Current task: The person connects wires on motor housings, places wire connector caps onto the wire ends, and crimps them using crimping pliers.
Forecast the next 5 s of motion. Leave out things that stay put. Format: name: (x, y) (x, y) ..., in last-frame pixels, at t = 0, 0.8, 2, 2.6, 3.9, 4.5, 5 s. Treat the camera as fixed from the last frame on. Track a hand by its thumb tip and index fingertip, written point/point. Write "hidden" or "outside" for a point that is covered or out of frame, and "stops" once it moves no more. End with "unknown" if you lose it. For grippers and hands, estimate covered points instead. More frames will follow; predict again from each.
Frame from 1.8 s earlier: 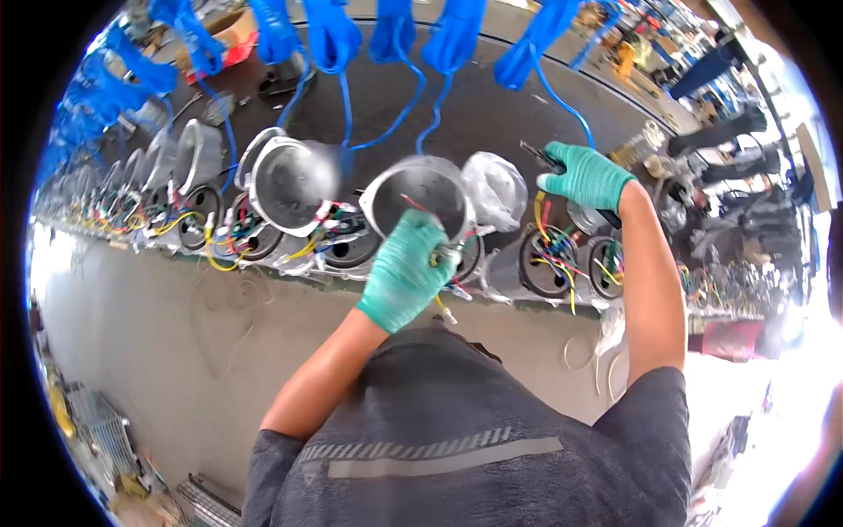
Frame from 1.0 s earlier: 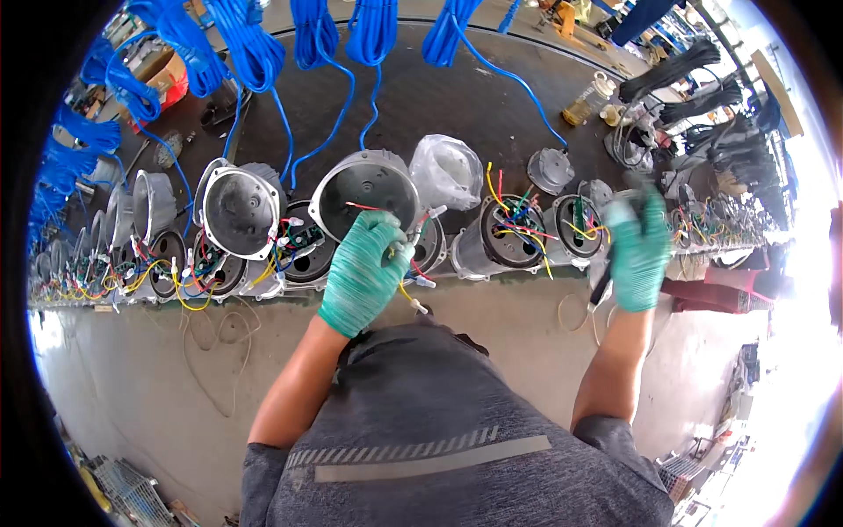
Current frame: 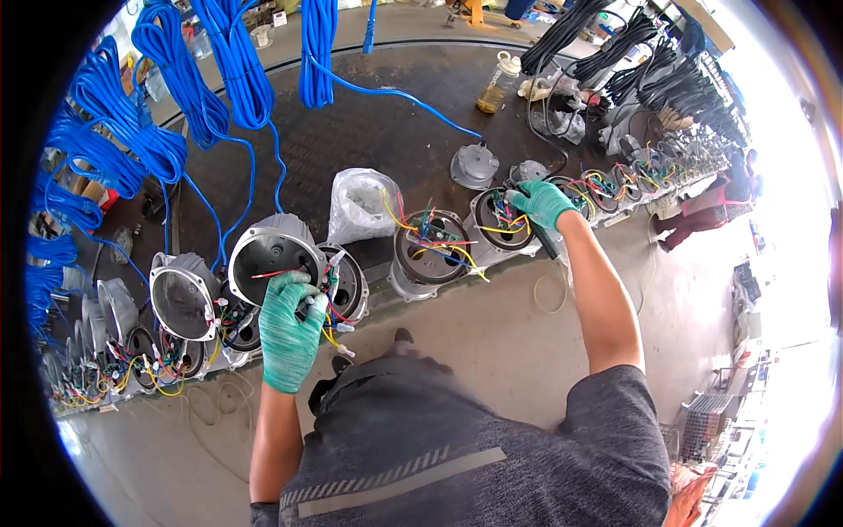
black-handled crimping pliers: (540, 235) (540, 242) (398, 303) hidden hidden hidden hidden
colored motor wires with white caps: (329, 303) (330, 308) (334, 308) (335, 304) (339, 307) (342, 301) (346, 303)
left hand: (320, 300)/(315, 293) (321, 299)/(317, 294) (324, 304)/(322, 294) (323, 302)/(318, 293) (327, 294)/(332, 277) (336, 291)/(335, 280) (336, 296)/(336, 285)
right hand: (507, 200)/(519, 191) (511, 192)/(518, 188) (397, 329)/(387, 307) (398, 314)/(394, 308) (337, 291)/(343, 278) (355, 302)/(359, 324) (367, 314)/(368, 309)

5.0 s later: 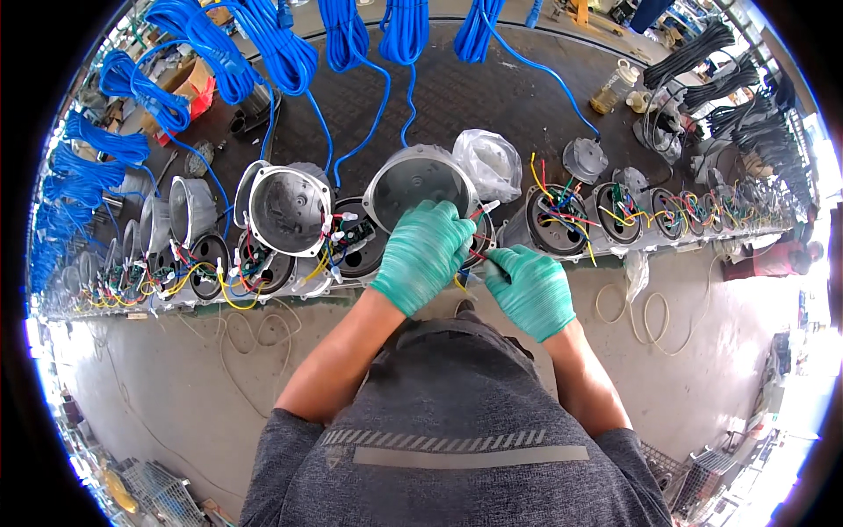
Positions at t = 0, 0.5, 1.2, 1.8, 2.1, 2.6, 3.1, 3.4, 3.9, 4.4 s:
right hand: (492, 266)/(492, 262) (490, 272)/(491, 260) (490, 242)/(494, 239) (484, 238)/(481, 224) (482, 239)/(482, 233) (489, 247)/(482, 224) (489, 237)/(476, 258) (485, 246)/(484, 228) (500, 236)/(497, 220) (482, 241)/(486, 231)

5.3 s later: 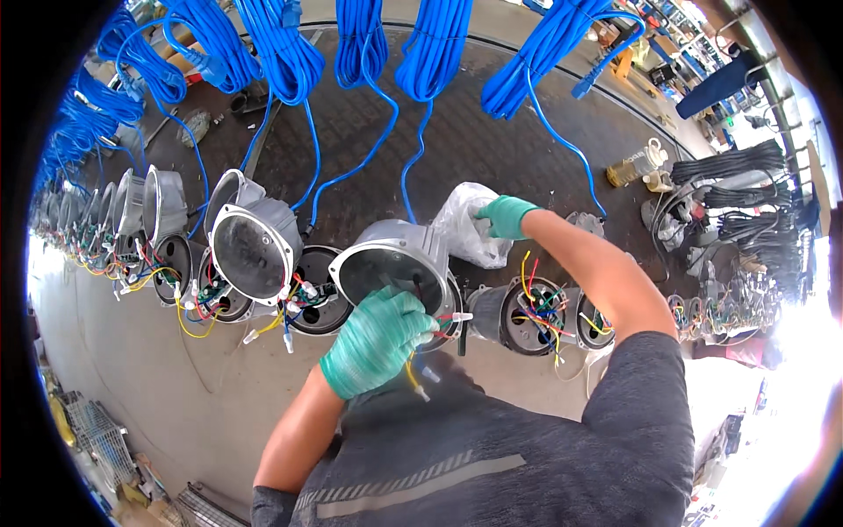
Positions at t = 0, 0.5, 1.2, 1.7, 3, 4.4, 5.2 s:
black-handled crimping pliers: (464, 335) (464, 335) (464, 335) (464, 335) (459, 349) (446, 357) (447, 349)
left hand: (423, 339)/(433, 327) (426, 336)/(432, 325) (426, 329)/(434, 318) (426, 326)/(433, 316) (431, 322)/(433, 318) (428, 321)/(432, 315) (427, 316)/(430, 312)
right hand: (489, 233)/(480, 227) (496, 223)/(495, 216) (465, 340)/(476, 330) (452, 335)/(453, 317) (463, 367)/(469, 350) (425, 373)/(460, 324) (424, 369)/(454, 326)

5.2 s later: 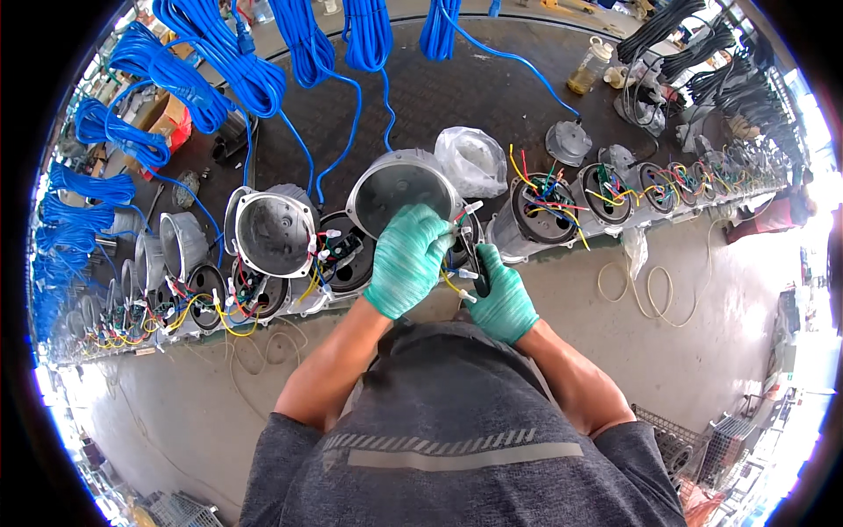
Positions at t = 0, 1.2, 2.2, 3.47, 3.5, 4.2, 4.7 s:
black-handled crimping pliers: (478, 267) (560, 287) hidden hidden hidden hidden hidden
gray metal motor cover with blue cord: (403, 194) (378, 165) (390, 175) stops
gray metal motor cover with blue cord: (568, 142) (568, 142) (568, 142) (568, 142) (568, 142) (601, 77) (627, 199)
colored motor wires with white caps: (457, 237) (432, 231) stops
left hand: (446, 237)/(447, 230) (352, 138)/(359, 119) (388, 207)/(387, 174) (404, 249)/(400, 226) (404, 253)/(399, 230) (448, 258)/(442, 232) (612, 221)/(575, 136)
right hand: (465, 296)/(478, 249) (544, 297)/(554, 271) (582, 224)/(575, 211) (592, 119)/(586, 104) (589, 118)/(584, 103) (631, 39)/(631, 41) (562, 69)/(547, 97)

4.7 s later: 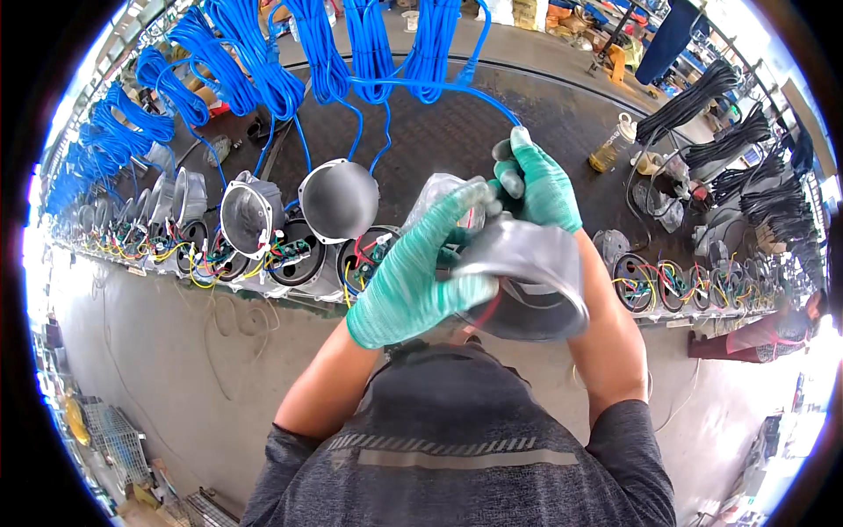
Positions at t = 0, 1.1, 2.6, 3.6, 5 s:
gray metal motor cover with blue cord: (522, 274) (530, 211) (542, 207) stops
left hand: (497, 292)/(490, 198) (460, 230)/(461, 223) (486, 235)/(494, 228) (471, 239)/(476, 234) (447, 223)/(454, 209)
right hand: (519, 129)/(496, 156) (509, 174)/(508, 172) (489, 228)/(493, 229) (484, 240)/(488, 232) (569, 265)/(567, 260)

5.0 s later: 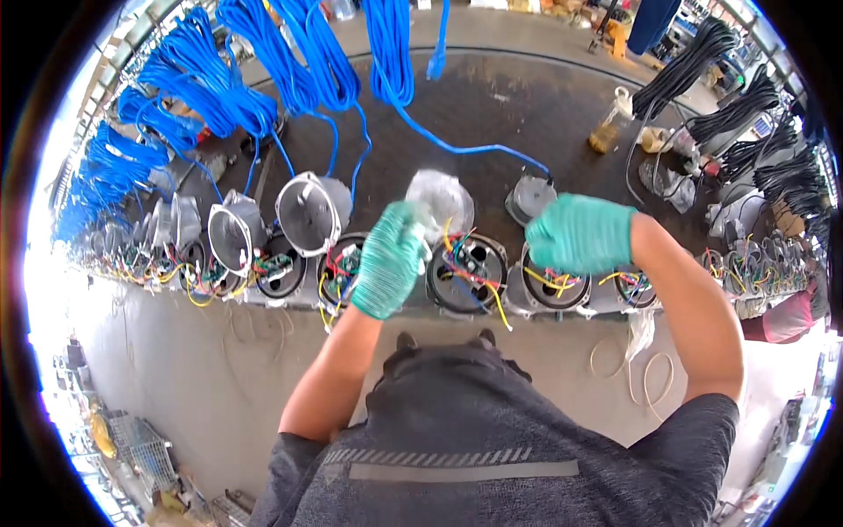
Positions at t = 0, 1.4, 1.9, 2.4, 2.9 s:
red, blue and yellow motor wires: (465, 267) (457, 285) (450, 283) (462, 287) (465, 291)
left hand: (419, 230)/(426, 214) (426, 289)/(433, 271) (409, 256)/(418, 241) (428, 285)/(439, 268) (433, 277)/(436, 266)
right hand: (551, 266)/(550, 259) (466, 316)/(470, 305) (460, 321)/(465, 311) (487, 317)/(490, 306) (487, 323)/(492, 313)

